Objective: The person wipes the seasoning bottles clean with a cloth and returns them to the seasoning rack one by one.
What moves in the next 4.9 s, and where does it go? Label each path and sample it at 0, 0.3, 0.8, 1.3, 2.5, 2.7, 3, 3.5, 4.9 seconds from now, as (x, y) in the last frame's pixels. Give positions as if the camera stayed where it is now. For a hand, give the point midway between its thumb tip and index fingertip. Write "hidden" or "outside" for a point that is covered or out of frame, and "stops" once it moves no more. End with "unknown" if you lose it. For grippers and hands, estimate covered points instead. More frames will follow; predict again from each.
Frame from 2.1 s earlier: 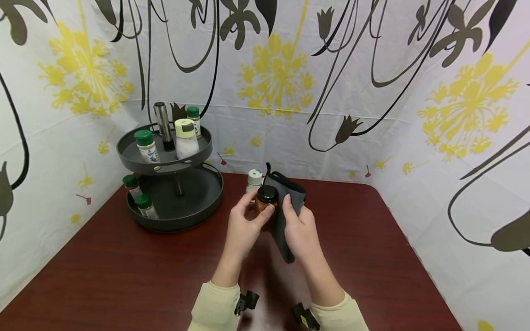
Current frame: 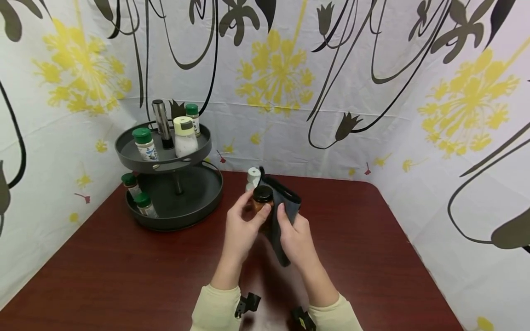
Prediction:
brown spice jar with black cap: (262, 201) (264, 204) (260, 204) (250, 208) (263, 201) (264, 202) (257, 200) (264, 203) (260, 205)
folded gray cloth: (279, 211) (278, 231) (280, 208) (276, 229) (280, 222) (283, 202) (280, 204) (280, 217) (275, 231)
left hand: (270, 197) (273, 199) (270, 199) (259, 197) (273, 199) (275, 200) (269, 198) (274, 200) (270, 202)
right hand: (280, 207) (280, 215) (283, 207) (283, 214) (281, 208) (285, 197) (277, 209) (283, 204) (277, 218)

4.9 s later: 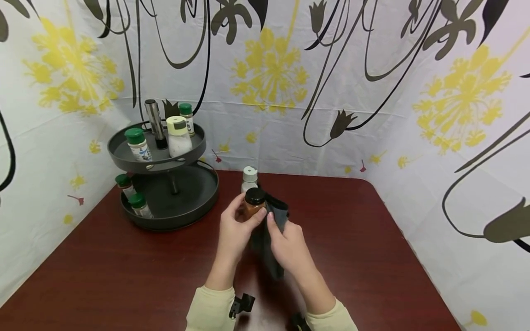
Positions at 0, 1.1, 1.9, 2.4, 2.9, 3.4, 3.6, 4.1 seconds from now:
folded gray cloth: (270, 230) (281, 210) (283, 205) (274, 226) (278, 207) (282, 200) (278, 204) (280, 206)
right hand: (271, 217) (283, 204) (285, 202) (276, 210) (278, 209) (284, 203) (280, 210) (282, 203)

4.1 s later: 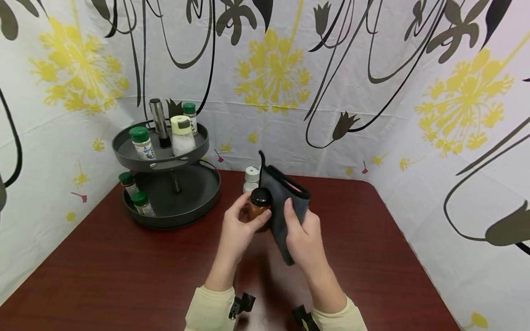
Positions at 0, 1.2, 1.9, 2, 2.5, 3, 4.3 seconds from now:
brown spice jar with black cap: (259, 204) (258, 204) (262, 208) (264, 208) (265, 215) (260, 207) (251, 204)
folded gray cloth: (282, 206) (278, 215) (283, 214) (287, 211) (280, 199) (281, 209) (277, 238)
left hand: (271, 202) (270, 203) (273, 205) (274, 205) (282, 215) (271, 204) (259, 197)
right hand: (284, 203) (279, 212) (289, 208) (293, 207) (284, 200) (285, 215) (288, 211)

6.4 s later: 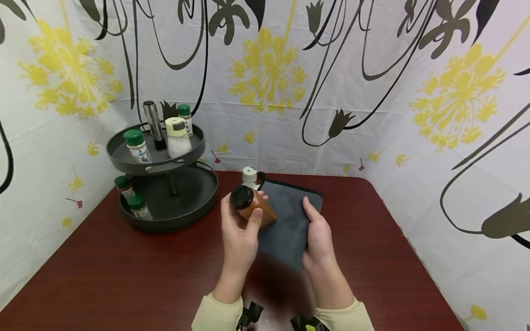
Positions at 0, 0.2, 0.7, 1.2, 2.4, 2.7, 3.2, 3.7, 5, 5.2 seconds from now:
folded gray cloth: (285, 223) (280, 232) (282, 229) (281, 228) (285, 230) (285, 230) (281, 233) stops
left hand: (261, 198) (269, 202) (254, 196) (265, 200) (270, 204) (264, 203) (268, 207) (264, 206) stops
right hand: (301, 197) (291, 202) (302, 200) (295, 201) (295, 200) (300, 200) (290, 202) stops

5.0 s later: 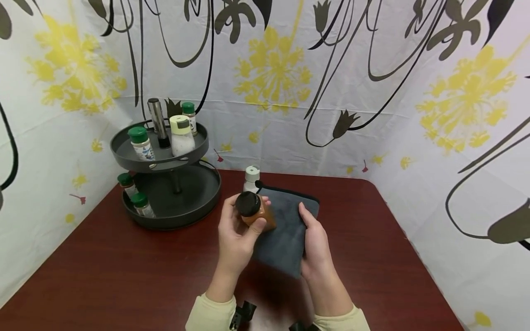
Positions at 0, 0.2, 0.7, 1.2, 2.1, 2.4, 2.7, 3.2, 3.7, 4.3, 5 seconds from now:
brown spice jar with black cap: (255, 211) (256, 211) (254, 212) (242, 205) (217, 194) (198, 189) (187, 189) (182, 197) (182, 200) stops
folded gray cloth: (283, 231) (283, 231) (286, 229) (297, 222) (309, 219) (311, 218) (308, 216) (307, 218) (307, 219) (309, 225) (308, 225)
left hand: (265, 206) (265, 206) (263, 207) (251, 204) (224, 192) (204, 188) (193, 189) (186, 194) (186, 200) (244, 182) (258, 177)
right hand: (298, 203) (298, 203) (304, 204) (320, 200) (334, 197) (336, 197) (334, 195) (331, 196) (330, 199) (335, 204) unknown

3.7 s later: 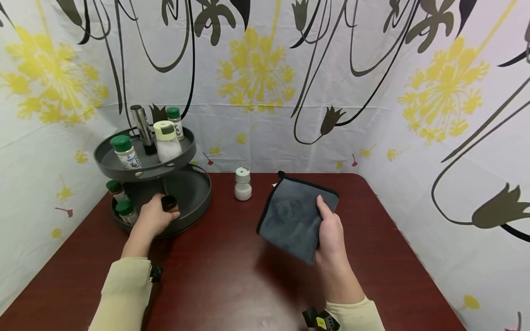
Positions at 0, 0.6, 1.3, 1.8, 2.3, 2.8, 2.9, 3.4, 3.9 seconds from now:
folded gray cloth: (296, 217) (298, 222) (297, 223) (297, 223) (287, 226) (283, 244) (281, 243) (279, 246) (283, 224)
white salt grinder with pale green cap: (243, 184) (243, 184) (244, 182) (243, 180) (250, 171) (263, 209) (255, 210) (257, 218) (247, 223)
left hand: (176, 205) (233, 184) (248, 178) (249, 173) (256, 160) (270, 203) (263, 204) (265, 210) (261, 215)

